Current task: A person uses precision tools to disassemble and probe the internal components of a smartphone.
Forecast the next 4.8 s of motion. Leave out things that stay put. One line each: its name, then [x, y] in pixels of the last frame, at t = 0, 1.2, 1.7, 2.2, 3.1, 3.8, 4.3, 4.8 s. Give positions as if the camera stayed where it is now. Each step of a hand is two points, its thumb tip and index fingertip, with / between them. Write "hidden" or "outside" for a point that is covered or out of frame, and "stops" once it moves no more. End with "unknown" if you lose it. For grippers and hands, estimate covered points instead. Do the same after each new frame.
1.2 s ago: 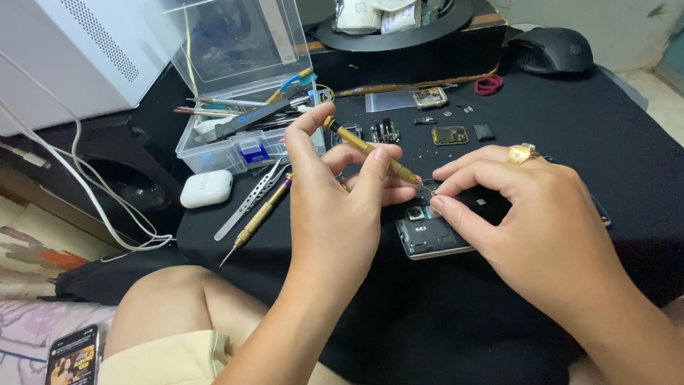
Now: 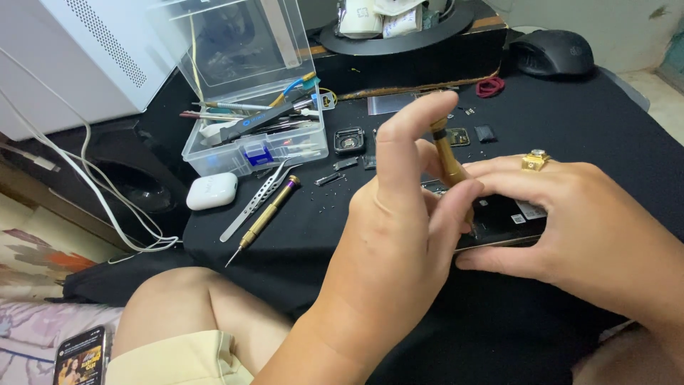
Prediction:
gold precision screwdriver with black band: [452, 169] [494, 161] [493, 162] [426, 163] [422, 161] [433, 157] [297, 182] [288, 176]
black smartphone with back cover removed: [500, 217] [506, 219] [514, 220] [501, 217] [503, 213] [503, 213] [493, 209] [519, 206]
left hand: [467, 193]/[436, 98] [484, 183]/[522, 96] [482, 193]/[518, 97] [432, 167]/[386, 94] [430, 160]/[379, 94] [438, 161]/[402, 80] [303, 181]/[243, 128] [292, 175]/[228, 120]
right hand: [472, 273]/[457, 202] [476, 267]/[471, 199] [475, 266]/[471, 204] [475, 254]/[468, 214] [475, 235]/[479, 236] [472, 240]/[477, 223] [472, 264]/[467, 181] [469, 199]/[466, 146]

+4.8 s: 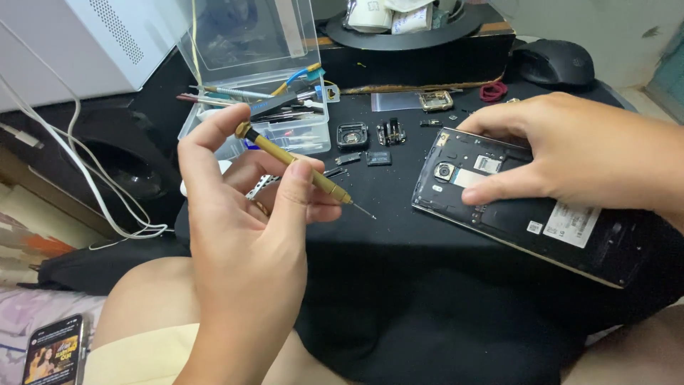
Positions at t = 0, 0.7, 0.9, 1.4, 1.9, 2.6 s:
gold precision screwdriver with black band: [299, 167] [329, 153] [355, 156] [387, 167] [365, 173] [358, 164]
black smartphone with back cover removed: [524, 209] [544, 209] [540, 222] [535, 227] stops
left hand: [304, 166]/[240, 105] [338, 157]/[277, 90] [365, 163]/[308, 90] [403, 181]/[358, 101] [377, 181]/[328, 108] [371, 166]/[321, 97]
right hand: [475, 200]/[473, 146] [593, 187]/[631, 150] [587, 199]/[638, 191] [580, 205]/[608, 219] [582, 204]/[596, 223] [577, 204]/[618, 205]

